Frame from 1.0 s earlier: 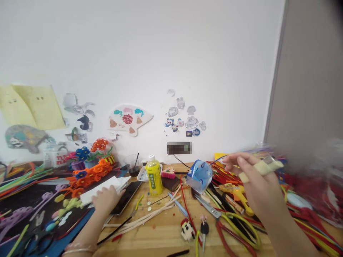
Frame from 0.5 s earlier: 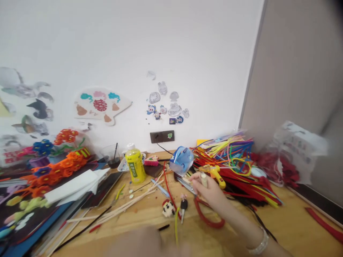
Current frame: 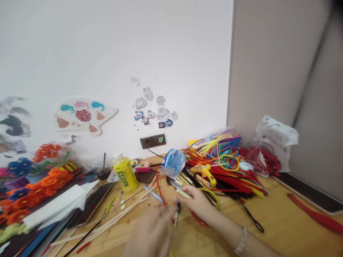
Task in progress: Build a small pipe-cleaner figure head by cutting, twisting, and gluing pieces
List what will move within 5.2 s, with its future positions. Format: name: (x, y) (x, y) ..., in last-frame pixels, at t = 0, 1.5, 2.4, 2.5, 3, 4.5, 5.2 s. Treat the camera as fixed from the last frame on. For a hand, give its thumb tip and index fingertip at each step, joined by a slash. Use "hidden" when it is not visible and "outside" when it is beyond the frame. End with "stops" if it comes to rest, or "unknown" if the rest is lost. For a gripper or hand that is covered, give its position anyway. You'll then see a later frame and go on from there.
cream lighter: (184, 193) (177, 214) (177, 210) (177, 211) (184, 212) (184, 240) (176, 207)
pipe-cleaner figure head: hidden (168, 219) (149, 208) (151, 208) (148, 213) (143, 215) (143, 215)
long yellow pipe cleaner: outside outside outside outside outside outside (150, 217)
left hand: (164, 229)/(165, 207) (164, 217)/(169, 205) (157, 209)/(154, 195) (158, 213)/(155, 196) (155, 213)/(152, 199) (173, 227)/(172, 231) (157, 215)/(159, 222)
right hand: (178, 199)/(178, 197) (174, 224)/(169, 220) (174, 218)/(171, 215) (174, 217)/(172, 215) (184, 214)/(185, 212) (173, 220)/(171, 224) (175, 211)/(170, 206)

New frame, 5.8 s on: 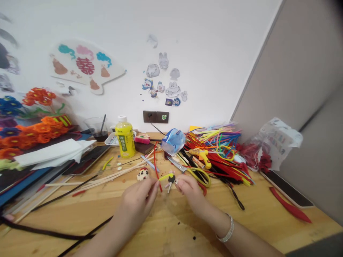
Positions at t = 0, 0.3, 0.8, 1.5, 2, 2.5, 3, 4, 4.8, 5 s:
cream lighter: (177, 183) (177, 181) (179, 179) (180, 180) (179, 181) (179, 181) (179, 180) hidden (162, 205) (168, 204)
long yellow pipe cleaner: (164, 178) (164, 178) (165, 182) (165, 179) (104, 216) (105, 214) (103, 216) (99, 219) (132, 197) (133, 200)
left hand: (157, 186)/(157, 189) (157, 187)/(157, 189) (158, 189)/(160, 188) (157, 188)/(158, 187) (158, 189)/(160, 188) (159, 191)/(161, 190) (158, 190)/(160, 190) (154, 184)/(156, 184) (140, 165)/(143, 168) (140, 164)/(140, 167)
right hand: (177, 181)/(182, 191) (178, 180)/(185, 189) (179, 177)/(186, 187) (177, 182)/(182, 191) (178, 179)/(184, 189) (179, 180)/(184, 189) (180, 181)/(185, 190) (170, 188)/(176, 195) (161, 213)/(160, 202) (155, 197)/(153, 189)

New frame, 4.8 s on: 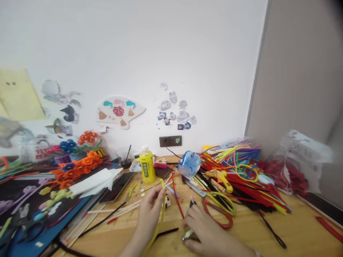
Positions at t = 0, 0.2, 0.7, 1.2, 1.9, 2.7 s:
cream lighter: (188, 235) (196, 231) stops
long yellow pipe cleaner: (160, 223) (160, 226) (165, 179) (180, 182) (195, 172) (246, 169)
red-handled scissors: (206, 199) (206, 199) (206, 199) (206, 199) (213, 194) (234, 183)
left hand: (165, 190)/(167, 193) (164, 189)/(164, 192) (147, 182)/(148, 181) (165, 190)/(167, 191) (170, 183)/(168, 190) (197, 155)/(197, 164)
right hand: (188, 244)/(185, 232) (180, 225)/(177, 215) (172, 188)/(169, 193) (191, 184)/(190, 187) (212, 199)/(209, 188) (216, 195)/(214, 184)

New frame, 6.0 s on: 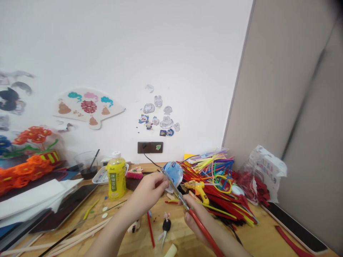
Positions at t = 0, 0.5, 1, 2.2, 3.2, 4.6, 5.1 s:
small yellow pipe-cleaner piece: hidden hidden (145, 187) hidden (143, 226) (143, 224) (144, 227)
red-handled scissors: (190, 211) (194, 216) (197, 219) (181, 216) stops
left hand: (171, 182)/(169, 192) (173, 183)/(170, 193) (147, 192)/(141, 203) (143, 221)/(140, 239) (145, 226)/(142, 240) (141, 227)/(142, 236) (143, 231)/(145, 238)

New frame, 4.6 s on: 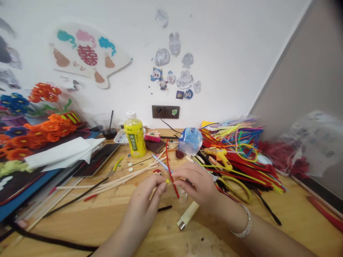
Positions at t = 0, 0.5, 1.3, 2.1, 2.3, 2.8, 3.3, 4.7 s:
cream lighter: (188, 215) (188, 215) (188, 215) (188, 215) (188, 215) (188, 215) (187, 215) (187, 193)
small yellow pipe-cleaner piece: (168, 181) (170, 185) (170, 184) (172, 185) (172, 186) (173, 185) (165, 178) (177, 189)
left hand: (166, 184)/(168, 191) (168, 187)/(171, 193) (174, 184)/(169, 190) (173, 187)/(171, 192) (176, 188)/(174, 191) (174, 188)/(173, 192) (166, 179)/(164, 188) (175, 192)/(177, 196)
right hand: (176, 183)/(172, 180) (173, 186)/(170, 186) (173, 187)/(171, 188) (174, 187)/(172, 187) (175, 188)/(172, 189) (178, 187)/(174, 189) (183, 220)/(178, 201) (187, 187)/(189, 201)

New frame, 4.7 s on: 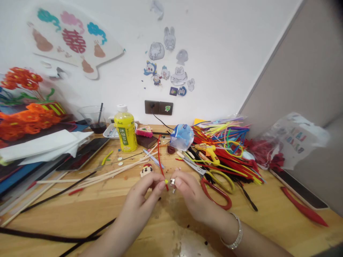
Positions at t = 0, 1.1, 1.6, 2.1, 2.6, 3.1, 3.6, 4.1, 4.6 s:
cream lighter: (175, 183) (183, 183) (182, 187) (182, 187) (177, 181) (174, 182) (175, 183) (178, 176) (183, 183)
right hand: (176, 179)/(176, 192) (168, 185)/(167, 183) (171, 183)/(166, 187) (170, 184)/(167, 186) (173, 180)/(170, 184) (175, 180)/(173, 189) (174, 181)/(174, 190) (171, 183)/(171, 183) (168, 183)/(168, 184)

